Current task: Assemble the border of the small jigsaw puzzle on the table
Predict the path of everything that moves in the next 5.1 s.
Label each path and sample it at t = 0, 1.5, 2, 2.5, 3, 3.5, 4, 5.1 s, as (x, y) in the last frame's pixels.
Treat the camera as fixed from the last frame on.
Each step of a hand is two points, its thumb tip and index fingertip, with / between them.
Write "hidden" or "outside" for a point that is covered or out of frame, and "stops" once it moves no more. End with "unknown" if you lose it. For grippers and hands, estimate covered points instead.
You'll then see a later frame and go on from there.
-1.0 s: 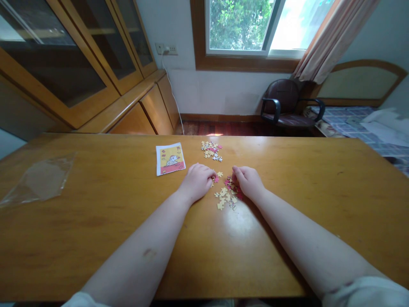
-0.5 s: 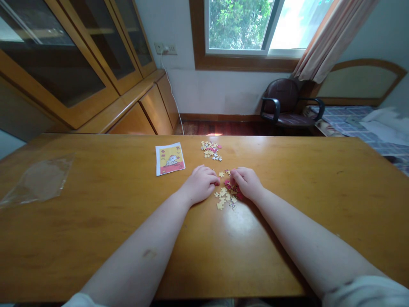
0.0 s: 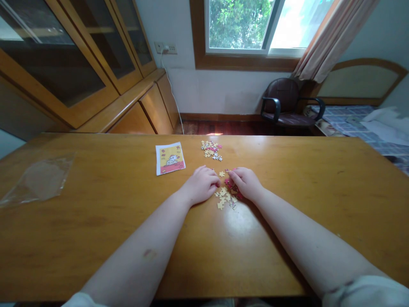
bunch of yellow puzzle pieces: (225, 198) (225, 198) (225, 198) (225, 198) (228, 198) (226, 188) hidden hidden
left hand: (216, 185)/(220, 189) (219, 186)/(223, 185) (220, 188)/(226, 178) (220, 191)/(226, 181) (222, 204)/(229, 195) (221, 191)/(226, 190) (224, 197)/(231, 188) (227, 195)/(230, 196)
right hand: (228, 171)/(233, 185) (234, 165)/(234, 179) (235, 164)/(233, 174) (232, 167)/(230, 176) (234, 165)/(233, 176) (238, 162)/(235, 172) (239, 161)/(236, 171) (238, 162)/(235, 174)

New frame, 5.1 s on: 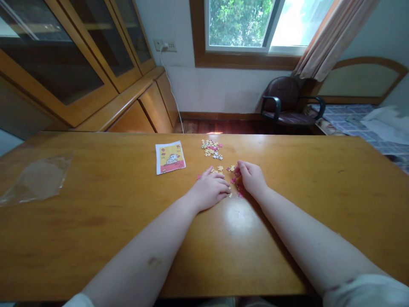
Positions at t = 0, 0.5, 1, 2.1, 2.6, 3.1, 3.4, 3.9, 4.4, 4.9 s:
left hand: (228, 194)/(231, 196) (224, 188)/(228, 180) (229, 191)/(229, 175) (200, 173)/(206, 169) (204, 174)/(208, 168) (205, 176)/(208, 162) (200, 174)/(204, 160) (208, 178)/(213, 183) (209, 181)/(214, 187) (206, 177)/(213, 175)
right hand: (239, 161)/(235, 174) (233, 166)/(232, 180) (238, 162)/(237, 175) (239, 161)/(238, 173) (233, 166)/(229, 172) (229, 171)/(226, 172) (224, 182)/(219, 178) (221, 188)/(216, 180) (222, 186)/(219, 185) (230, 170)/(227, 174)

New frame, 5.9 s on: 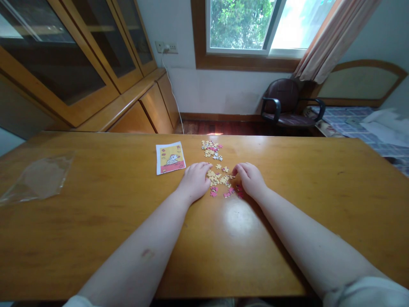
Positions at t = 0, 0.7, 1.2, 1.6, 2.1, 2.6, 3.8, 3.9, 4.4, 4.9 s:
bunch of yellow puzzle pieces: (219, 178) (222, 173) (220, 170) stops
left hand: (206, 178)/(213, 167) (213, 182)/(218, 188) (208, 179)/(213, 183) (207, 177)/(215, 175) (208, 177)/(217, 176) (227, 199)/(235, 197) (229, 204)/(236, 192) (228, 201)/(234, 190) (223, 193)/(227, 195) (212, 190)/(209, 188)
right hand: (236, 166)/(233, 177) (231, 169)/(228, 180) (233, 168)/(230, 176) (240, 162)/(238, 170) (231, 171)/(231, 182) (232, 170)/(233, 183) (233, 167)/(237, 181) (232, 167)/(238, 182) (229, 172)/(237, 185) (230, 172)/(239, 185)

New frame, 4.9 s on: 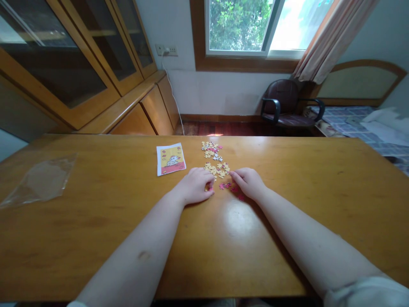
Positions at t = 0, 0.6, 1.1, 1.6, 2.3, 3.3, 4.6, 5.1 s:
left hand: (212, 191)/(209, 189) (214, 191)/(209, 191) (214, 199)/(211, 191) (251, 244)/(245, 239) (235, 245)/(229, 215) (200, 195)/(198, 193) (200, 189)/(195, 185) (197, 190)/(195, 189)
right hand: (230, 172)/(239, 186) (229, 173)/(237, 186) (229, 174)/(236, 186) (226, 177)/(231, 186) (217, 193)/(216, 191) (221, 183)/(221, 187) stops

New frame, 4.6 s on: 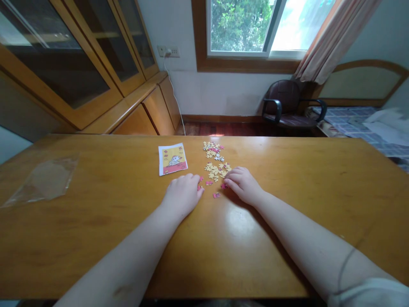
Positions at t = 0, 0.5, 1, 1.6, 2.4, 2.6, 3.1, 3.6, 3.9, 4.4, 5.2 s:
left hand: (202, 188)/(197, 184) (199, 189)/(197, 189) (199, 191)/(199, 190) (204, 188)/(208, 189) (204, 193)/(207, 194) (205, 192)/(206, 188) (206, 191)/(205, 188) (205, 193)/(205, 191) (204, 197)/(205, 196) (202, 194)/(202, 195) (201, 197)/(199, 195)
right hand: (225, 180)/(224, 185) (225, 181)/(225, 186) (220, 198)/(218, 195) (219, 200)/(216, 196) (220, 204)/(217, 200) stops

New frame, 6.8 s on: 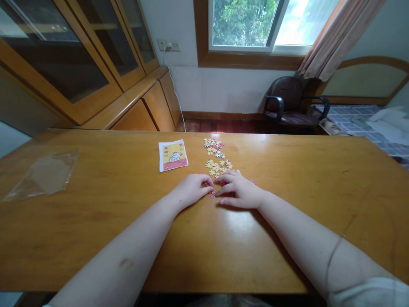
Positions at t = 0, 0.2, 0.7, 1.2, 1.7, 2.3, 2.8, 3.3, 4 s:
left hand: (211, 189)/(213, 189) (212, 189)/(213, 190) (212, 189)/(212, 191) (210, 189)/(211, 192) (210, 190)/(211, 192) (214, 196)/(210, 192) (214, 196)/(213, 192) (213, 197)/(212, 192) (206, 180)/(203, 185)
right hand: (220, 205)/(215, 198) (220, 206)/(214, 198) (220, 205)/(215, 198) (220, 205)/(215, 198) (220, 205)/(215, 198) (223, 186)/(219, 187) (234, 165)/(230, 172) (231, 171)/(231, 176) (233, 181)/(232, 179)

